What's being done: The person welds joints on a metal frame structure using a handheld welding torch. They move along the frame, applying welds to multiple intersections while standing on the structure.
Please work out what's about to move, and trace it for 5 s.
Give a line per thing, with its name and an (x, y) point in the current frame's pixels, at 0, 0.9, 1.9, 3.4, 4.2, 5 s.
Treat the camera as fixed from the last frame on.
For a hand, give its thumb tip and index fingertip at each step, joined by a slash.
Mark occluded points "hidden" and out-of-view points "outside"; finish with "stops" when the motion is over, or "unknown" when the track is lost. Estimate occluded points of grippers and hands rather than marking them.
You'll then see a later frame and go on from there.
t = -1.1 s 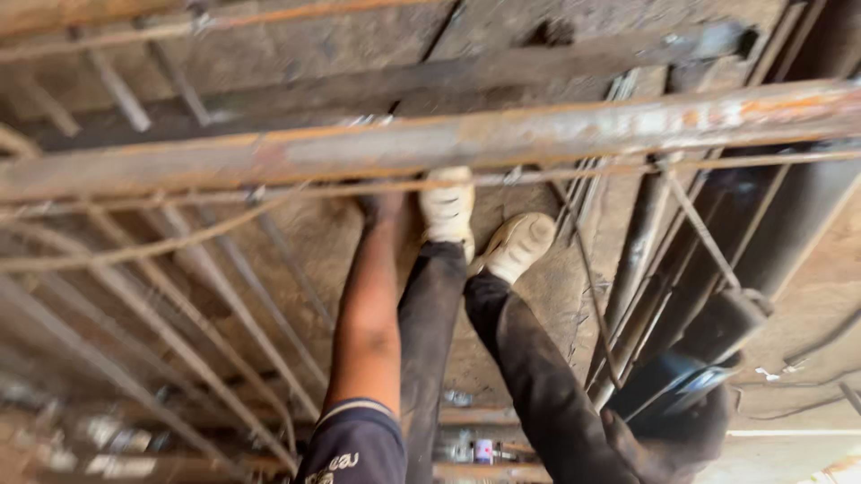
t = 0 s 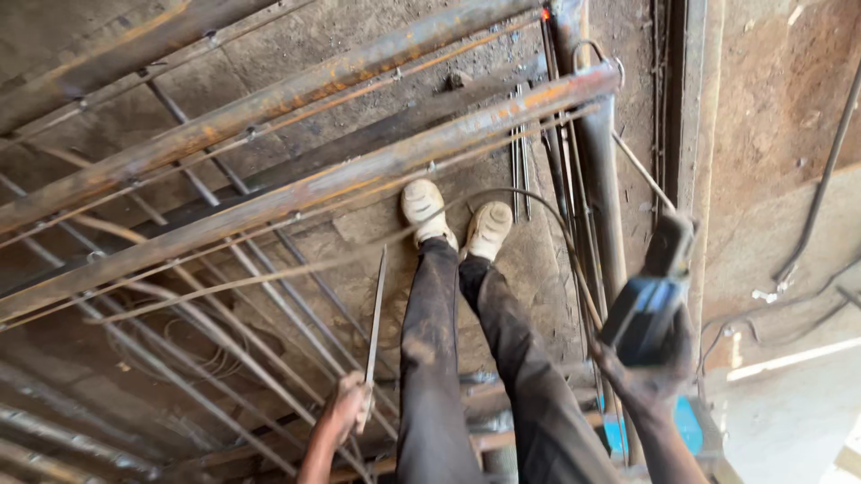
blue and black welding electrode holder with rod: (651, 289) (701, 296) (765, 265) (532, 254) (532, 155) (544, 131)
long metal try square: (373, 339) (539, 229) (645, 177) (680, 161) (728, 178) (730, 180)
left hand: (373, 379)/(373, 388) (526, 340)/(542, 334) (694, 274)/(695, 269) (704, 209)/(707, 231) (811, 247)/(792, 260) (819, 246)/(785, 259)
right hand: (596, 347)/(668, 296) (630, 361)/(722, 305) (703, 340)/(781, 275) (534, 304)/(582, 259) (488, 227)/(563, 173) (495, 206)/(576, 150)

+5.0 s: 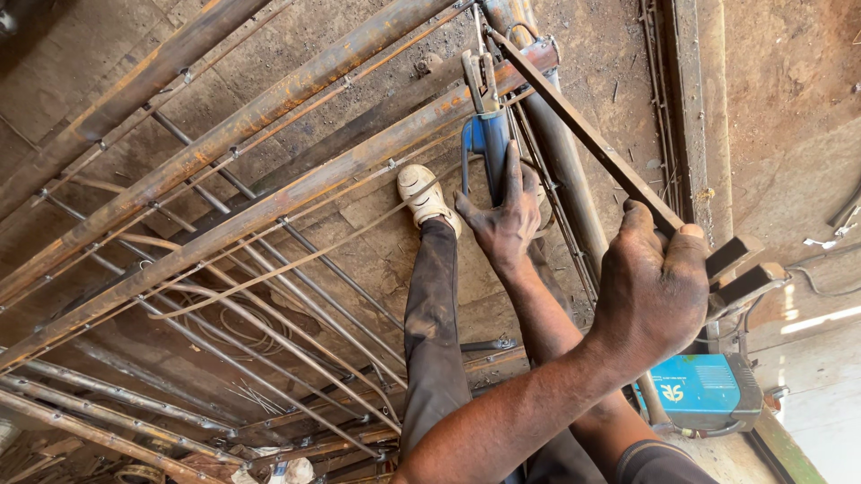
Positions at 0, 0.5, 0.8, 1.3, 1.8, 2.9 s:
blue and black welding electrode holder with rod: (490, 126) (495, 121) (496, 121) (495, 118) (491, 116) (514, 222)
long metal try square: (622, 175) (625, 171) (625, 172) (626, 170) (626, 170) (581, 184)
left hand: (690, 233)/(674, 243) (691, 226)/(674, 227) (695, 225)/(679, 229) (697, 224)/(683, 233) (699, 228)/(678, 236) (646, 276)/(648, 291)
right hand: (455, 200)/(518, 142) (462, 194)/(523, 137) (464, 193)/(523, 136) (463, 194)/(520, 134) (462, 192)/(520, 133) (501, 281)/(545, 230)

